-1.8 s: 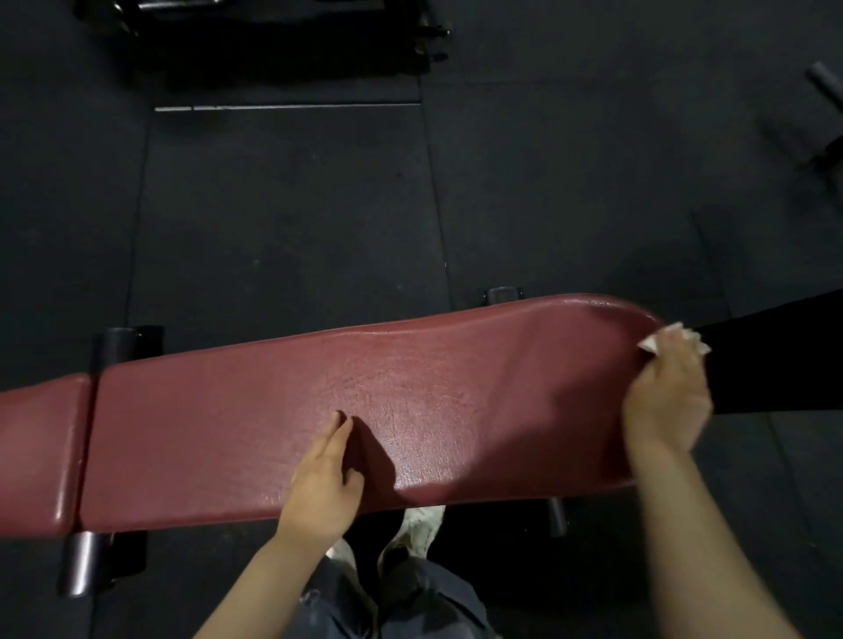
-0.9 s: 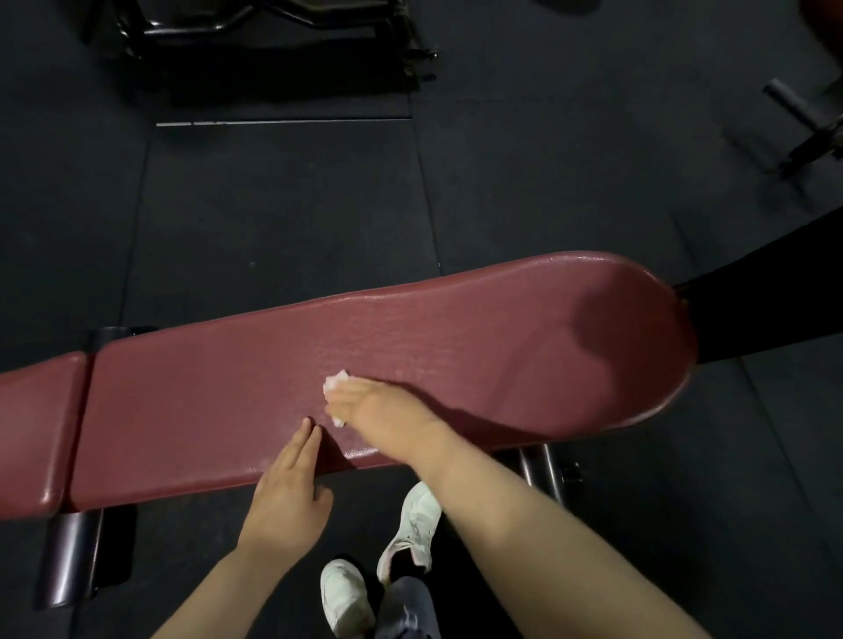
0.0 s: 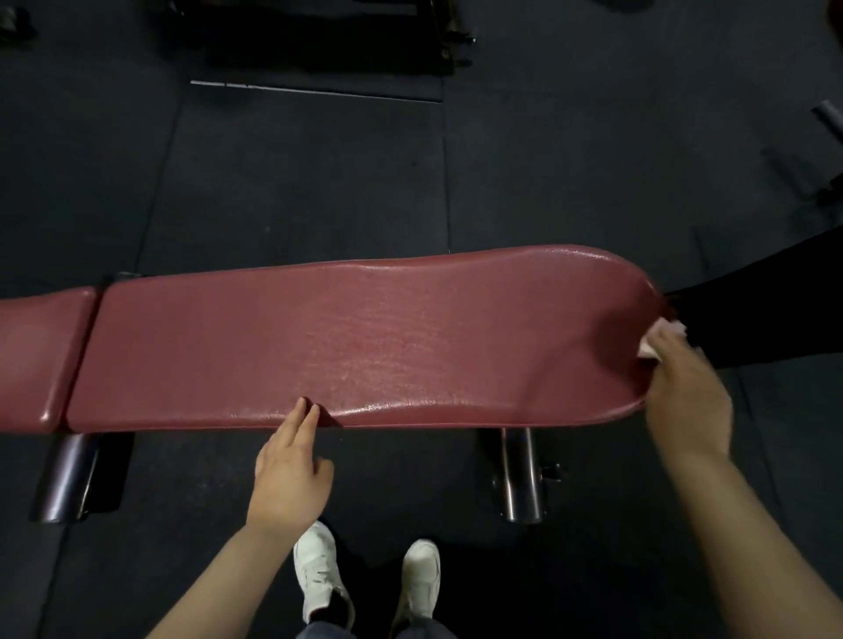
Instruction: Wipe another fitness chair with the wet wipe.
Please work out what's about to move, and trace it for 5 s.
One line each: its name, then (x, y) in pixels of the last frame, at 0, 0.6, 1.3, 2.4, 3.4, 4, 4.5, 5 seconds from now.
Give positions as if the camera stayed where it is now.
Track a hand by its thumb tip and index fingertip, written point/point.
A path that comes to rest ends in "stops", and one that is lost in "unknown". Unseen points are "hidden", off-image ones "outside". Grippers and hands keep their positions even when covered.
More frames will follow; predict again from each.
white wet wipe: (659, 337) (647, 350) (659, 380) (325, 408) (432, 387) (340, 413) (342, 354) (412, 449)
left hand: (319, 462)/(313, 404) (328, 484)/(318, 420) (330, 492)/(322, 421) (304, 488)/(285, 430) (345, 465)/(326, 410) (308, 439)/(301, 378) (320, 433)/(300, 375) (351, 434)/(323, 382)
right hand: (630, 359)/(628, 339) (653, 385)/(633, 356) (671, 410)/(656, 378) (338, 443)/(328, 432) (455, 400)/(429, 378) (363, 427)/(344, 421) (371, 349)/(356, 360) (441, 424)/(428, 432)

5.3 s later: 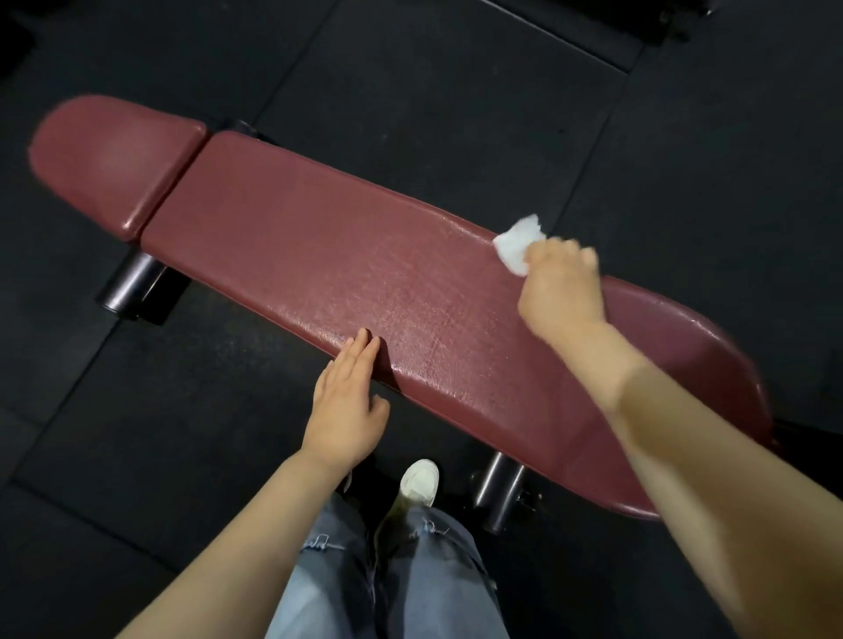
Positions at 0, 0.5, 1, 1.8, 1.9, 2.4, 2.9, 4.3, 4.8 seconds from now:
white wet wipe: (519, 244) (430, 417) (463, 411) (609, 269) (574, 331) (667, 299) (699, 314) (790, 435) (692, 548)
left hand: (372, 393)/(373, 332) (383, 400)/(390, 337) (403, 404)/(421, 340) (429, 397)/(458, 337) (434, 392)/(470, 337) (467, 390)/(486, 338) (499, 391)/(515, 343) (500, 389)/(515, 339) (506, 414)/(517, 353)
right hand: (545, 289)/(535, 263) (476, 430)/(456, 425) (505, 453)/(497, 445) (637, 297)/(630, 294) (597, 367)/(592, 368) (671, 350)/(663, 336) (715, 361)/(704, 352) (793, 462)/(777, 458) (684, 568)/(674, 565)

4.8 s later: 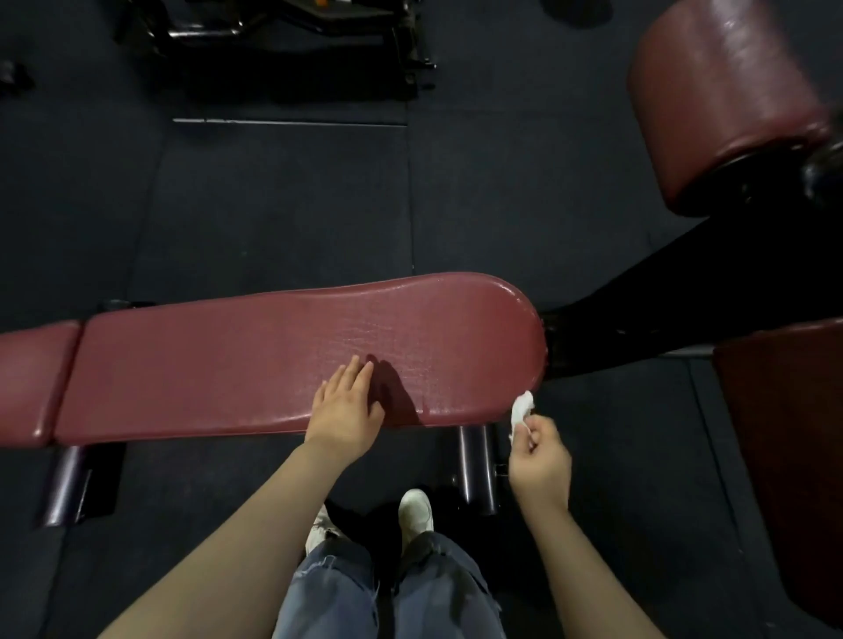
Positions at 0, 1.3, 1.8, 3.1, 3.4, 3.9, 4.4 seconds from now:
white wet wipe: (522, 412) (177, 377) (193, 330) (112, 309) (250, 294) (193, 308) (44, 369)
left hand: (376, 397)/(366, 355) outside outside/(6, 366) (59, 406)/(71, 373) (55, 405)/(68, 372) (51, 425)/(61, 386) (46, 444)/(58, 404)
right hand: (523, 427)/(519, 429) (184, 386)/(186, 398) (203, 333)/(197, 341) (130, 314)/(130, 314) (240, 317)/(249, 318) (203, 328)/(203, 332) (65, 375)/(66, 370)

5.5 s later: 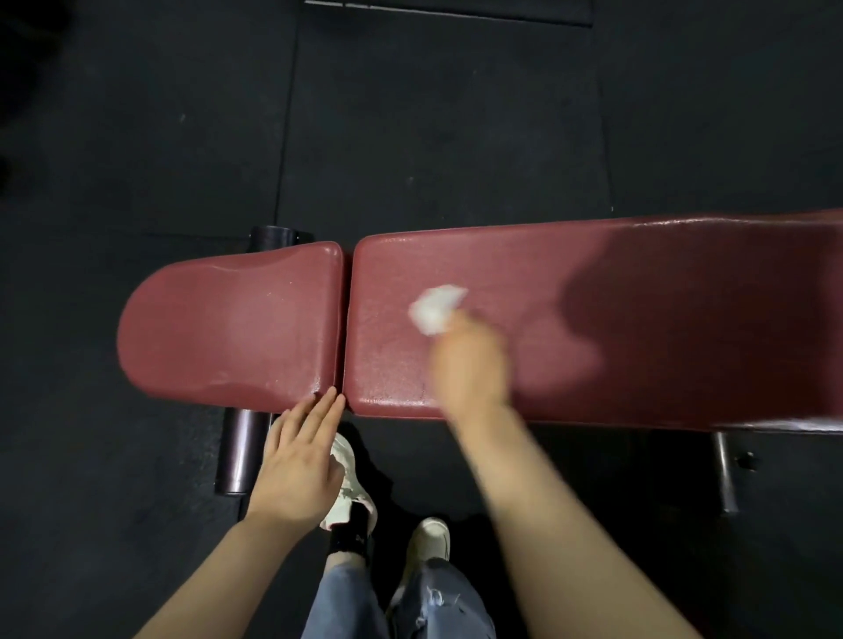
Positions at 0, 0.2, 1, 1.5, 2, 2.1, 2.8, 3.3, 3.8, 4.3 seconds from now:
white wet wipe: (436, 308) (386, 339) (568, 350) (380, 431) (575, 378) (434, 381) (537, 396) (436, 402) (341, 408) (379, 429)
left hand: (329, 466)/(338, 399) (318, 467)/(326, 396) (321, 458)/(326, 391) (319, 460)/(326, 391) (326, 460)/(326, 394) (325, 460)/(325, 393) (324, 449)/(323, 385) (315, 445)/(319, 378) (309, 441)/(321, 377) (316, 433)/(319, 375)
right hand: (463, 357)/(470, 331) (428, 352)/(417, 348) (613, 385)/(607, 389) (418, 431)/(409, 429) (581, 402)/(573, 391) (462, 398)/(441, 378) (541, 428)/(534, 426) (371, 398)/(365, 404) (377, 414)/(354, 411) (420, 417)/(396, 422)

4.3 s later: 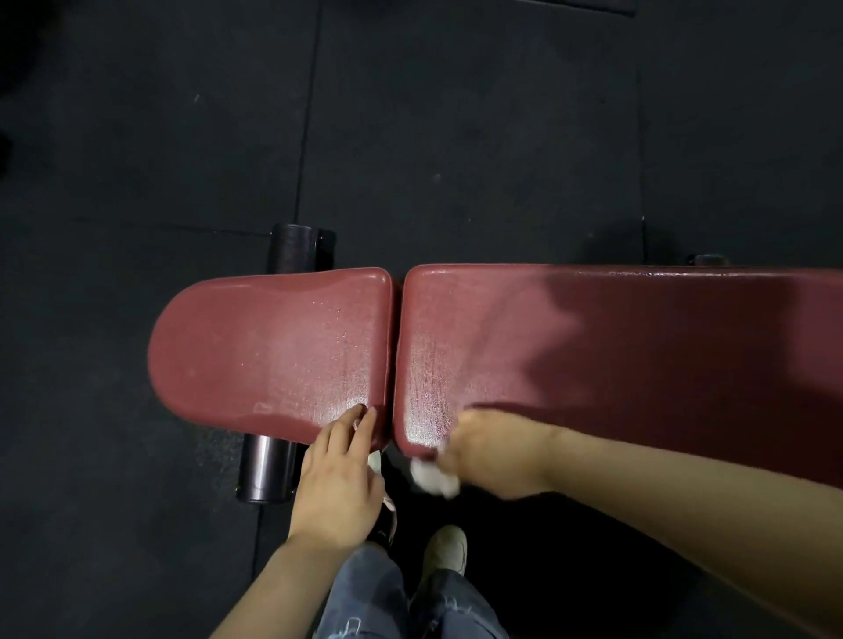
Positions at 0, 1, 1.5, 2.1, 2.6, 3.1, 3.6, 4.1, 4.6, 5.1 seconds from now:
white wet wipe: (433, 477) (485, 434) (522, 387) (604, 499) (657, 485) (675, 429) (722, 410) (757, 448) (742, 559) outside
left hand: (366, 476)/(368, 414) (423, 449)/(430, 382) (445, 445)/(447, 377) (529, 425)/(497, 375) (560, 433)/(496, 374) (583, 456)/(497, 373) (586, 455)/(499, 373) (582, 457)/(498, 376) (618, 553)/(568, 485) unknown
right hand: (476, 467)/(450, 469) (538, 469)/(519, 453) (570, 407)/(553, 392) (646, 486)/(615, 486) (708, 471)/(692, 476) (724, 414)/(704, 420) (766, 393)/(749, 393) (801, 499)/(799, 502) (756, 577)/(763, 589) outside

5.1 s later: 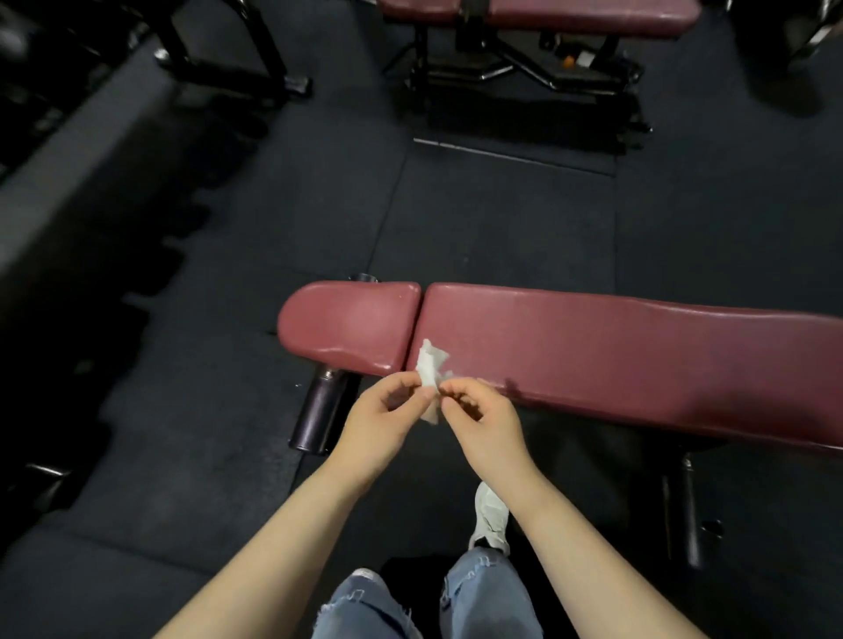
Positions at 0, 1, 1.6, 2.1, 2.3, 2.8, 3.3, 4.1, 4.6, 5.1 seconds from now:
white wet wipe: (429, 375) (317, 280) (210, 225) (209, 198) (229, 196) (290, 228) (326, 261) (382, 278) (353, 280) (280, 296)
left hand: (432, 390)/(443, 385) (297, 265)/(290, 287) (189, 235)/(204, 221) (185, 196)/(185, 172) (213, 195)/(216, 174) (271, 209)/(272, 195) (300, 256)/(316, 240) (266, 312)/(276, 304) (265, 325)/(276, 310) (265, 335)/(280, 317)
right hand: (442, 401)/(434, 391) (347, 275)/(354, 278) (229, 227)/(218, 200) (234, 214)/(229, 181) (253, 202)/(242, 193) (306, 235)/(310, 238) (335, 269)/(331, 266) (371, 286)/(373, 281) (356, 291)/(354, 283) (282, 302)/(279, 304)

